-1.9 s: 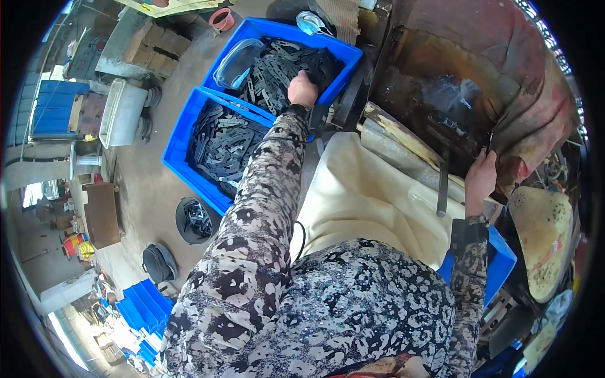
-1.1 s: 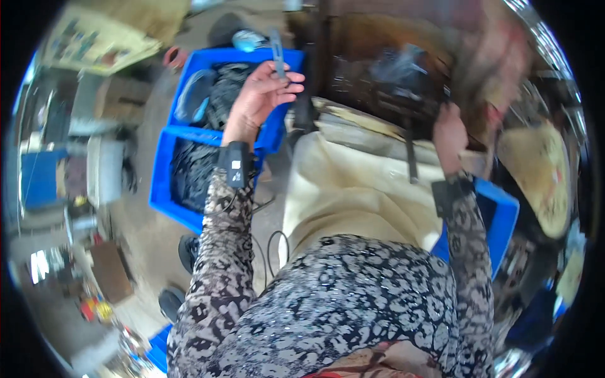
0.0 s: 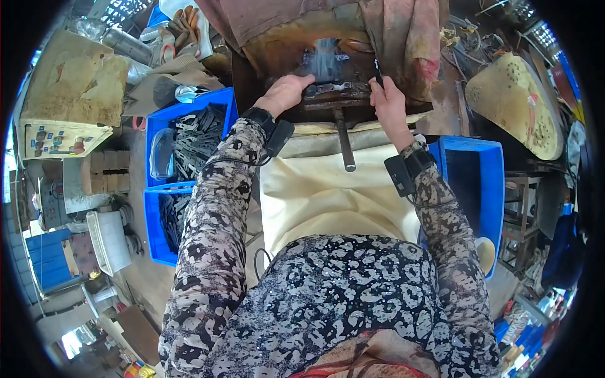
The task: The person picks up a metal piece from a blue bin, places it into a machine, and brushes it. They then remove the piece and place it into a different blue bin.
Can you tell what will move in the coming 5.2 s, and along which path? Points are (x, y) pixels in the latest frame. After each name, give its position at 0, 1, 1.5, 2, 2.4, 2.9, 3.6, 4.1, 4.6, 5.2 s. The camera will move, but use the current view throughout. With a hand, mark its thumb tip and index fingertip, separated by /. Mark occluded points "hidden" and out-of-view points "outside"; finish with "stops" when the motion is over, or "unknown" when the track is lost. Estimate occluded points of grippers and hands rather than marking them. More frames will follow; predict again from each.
black-handled hand tool: (378, 75) (380, 71) (379, 69) (374, 73) (372, 71) (372, 65) (380, 60) (384, 59) (381, 59) (363, 66)
hinged metal clamp with lever handle: (338, 112) (338, 112) (336, 62) (324, 48) (329, 51) stops
left hand: (299, 90)/(313, 82) (341, 160)/(361, 145) (343, 33)/(338, 16) outside (282, 70)/(281, 62) (229, 175)/(213, 166) (227, 206)/(219, 210) (230, 205)/(222, 209) (228, 204)/(220, 207) (222, 209)/(214, 211)
right hand: (373, 83)/(373, 87) (375, 81)/(379, 85) (376, 79)/(380, 84) (372, 83)/(376, 87) (372, 82)/(377, 85) (370, 77)/(376, 79) (379, 73)/(384, 75) (383, 72)/(386, 74) (378, 71)/(383, 75) (360, 79)/(367, 81)

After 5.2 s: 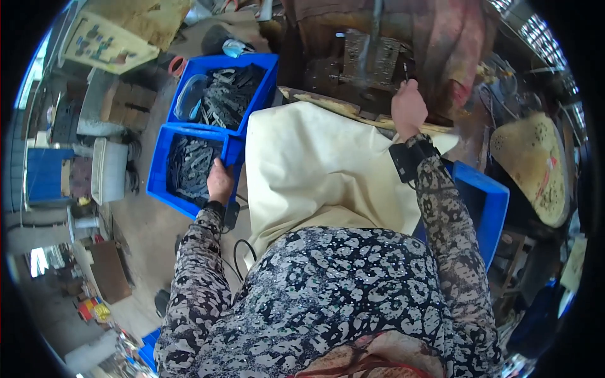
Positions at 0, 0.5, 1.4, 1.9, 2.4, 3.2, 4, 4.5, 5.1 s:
black-handled hand tool: (406, 74) (413, 75) (425, 85) (414, 82) (415, 87) (411, 81) (486, 115) (467, 96) (463, 88)
flat dark metal piece: hidden hidden (193, 133) (343, 46) (347, 60) (340, 49) (336, 46) (268, 86) (255, 86)
left hand: (231, 165)/(223, 164) (234, 160)/(227, 165) (203, 135)/(201, 134) (336, 57)/(335, 52) (340, 63)/(338, 60) (332, 59)/(331, 57) (331, 56)/(330, 53) (275, 92)/(274, 97) (260, 92)/(257, 96)
right hand: (401, 84)/(407, 89) (408, 83)/(414, 87) (421, 93)/(426, 98) (413, 91)/(416, 97) (414, 94)/(417, 99) (409, 90)/(413, 94) (476, 116)/(473, 118) (458, 100)/(454, 101) (453, 91)/(449, 93)

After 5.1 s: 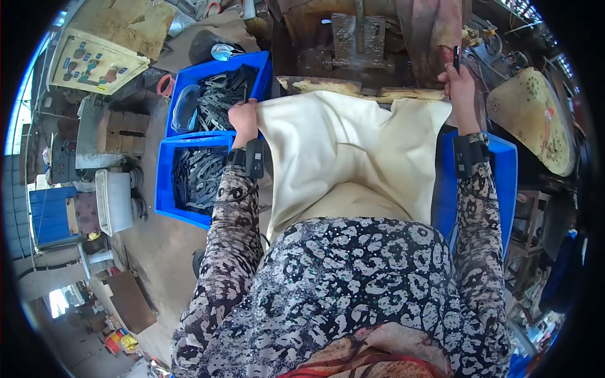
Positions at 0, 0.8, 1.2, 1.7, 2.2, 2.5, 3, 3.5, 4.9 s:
black-handled hand tool: (457, 60) outside outside outside outside outside stops
flat dark metal piece: (246, 93) (326, 41) (330, 42) (319, 43) (322, 38) (320, 40) (321, 43) (326, 43) (322, 49)
left hand: (252, 98)/(250, 103) (321, 57)/(320, 41) (325, 61)/(332, 47) (323, 69)/(324, 50) (329, 70)/(327, 42) (325, 75)/(325, 45) (323, 76)/(326, 48) (323, 74)/(328, 49) (322, 73)/(328, 60)
right hand: (447, 64)/(444, 67) outside outside outside outside outside outside outside outside

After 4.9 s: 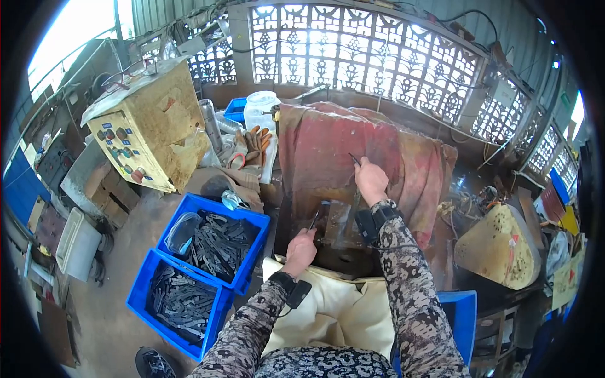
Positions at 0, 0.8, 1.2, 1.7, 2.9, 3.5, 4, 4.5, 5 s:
black-handled hand tool: (355, 160) (363, 230) (338, 306) (374, 256) (354, 274) (344, 305) (334, 306) (338, 306) (344, 306)
hinged metal clamp with lever handle: (351, 217) (347, 234) (348, 265) stops
flat dark metal piece: (313, 221) (317, 198) (326, 236) (338, 233) (338, 228) (342, 239) (339, 239) (372, 255) (372, 255)
left hand: (309, 242)/(315, 231) (309, 221)/(318, 211) (318, 237)/(317, 236) (317, 239)/(313, 240) (320, 230)/(332, 226) (320, 238)/(336, 235) (319, 235)/(331, 233) (364, 340)/(343, 327) (391, 363)/(360, 359)
right hand: (357, 166)/(364, 167) (356, 228)/(361, 225) (341, 305)/(342, 298) (367, 267)/(361, 266) (351, 277)/(350, 278) (335, 316)/(340, 299) (337, 312)/(340, 301) stops

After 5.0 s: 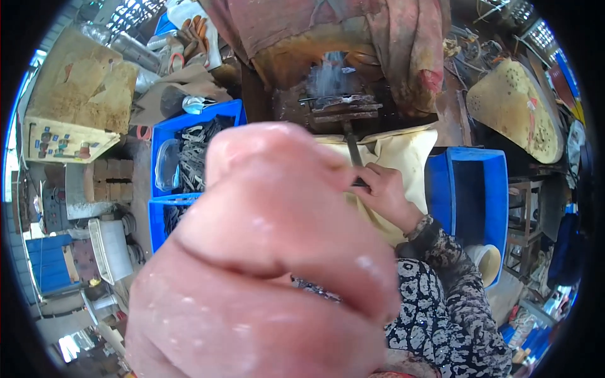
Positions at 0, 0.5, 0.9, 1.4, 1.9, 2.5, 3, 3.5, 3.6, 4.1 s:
black-handled hand tool: (359, 182) (352, 108) (338, 5) outside outside (409, 86) (405, 86) (404, 86) (413, 89) (388, 87)
hinged metal clamp with lever handle: (347, 124) (334, 102) (332, 75) (333, 66) (323, 69) (333, 69) stops
flat dark metal piece: hidden hidden hidden (203, 184) (194, 194) (194, 217) hidden hidden hidden hidden
left hand: outside/(369, 363) (259, 100)/(251, 130) (222, 154)/(223, 167) (209, 180)/(208, 189) (202, 185)/(200, 187) (197, 218)/(197, 215) (220, 220)/(215, 208) (218, 217)/(215, 207) (219, 215)/(219, 206) (202, 220)/(201, 219)
right hand: (356, 188)/(352, 176) (346, 113)/(350, 100) (332, 14)/(340, 11) outside outside (405, 90)/(407, 84) (403, 91)/(406, 87) (402, 91)/(405, 86) (406, 94)/(406, 89) (387, 98)/(387, 101)

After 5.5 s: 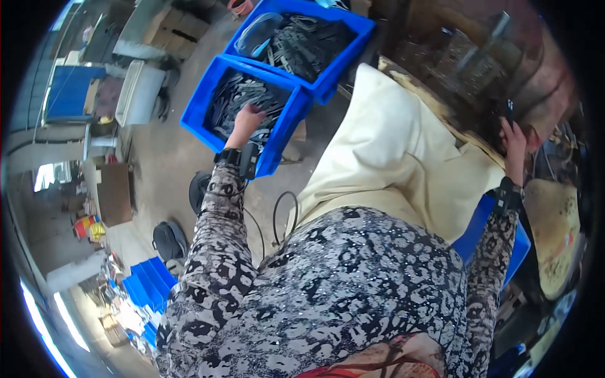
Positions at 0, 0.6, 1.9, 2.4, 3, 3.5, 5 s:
black-handled hand tool: (510, 115) (499, 109) (499, 112) (500, 112) (501, 112) (515, 9) outside
flat dark metal piece: (257, 108) (344, 19) (430, 43) (430, 43) (428, 43) (434, 46) hidden
left hand: (262, 112)/(258, 114) (337, 42)/(342, 32) (412, 56)/(424, 54) (413, 58)/(423, 56) (411, 55)/(422, 53) (417, 59)/(426, 57) unknown
right hand: (503, 120)/(501, 121) (496, 114)/(498, 118) (498, 120)/(501, 124) (500, 121)/(501, 124) (499, 118)/(502, 122) (511, 10)/(516, 15) (497, 1)/(502, 7)

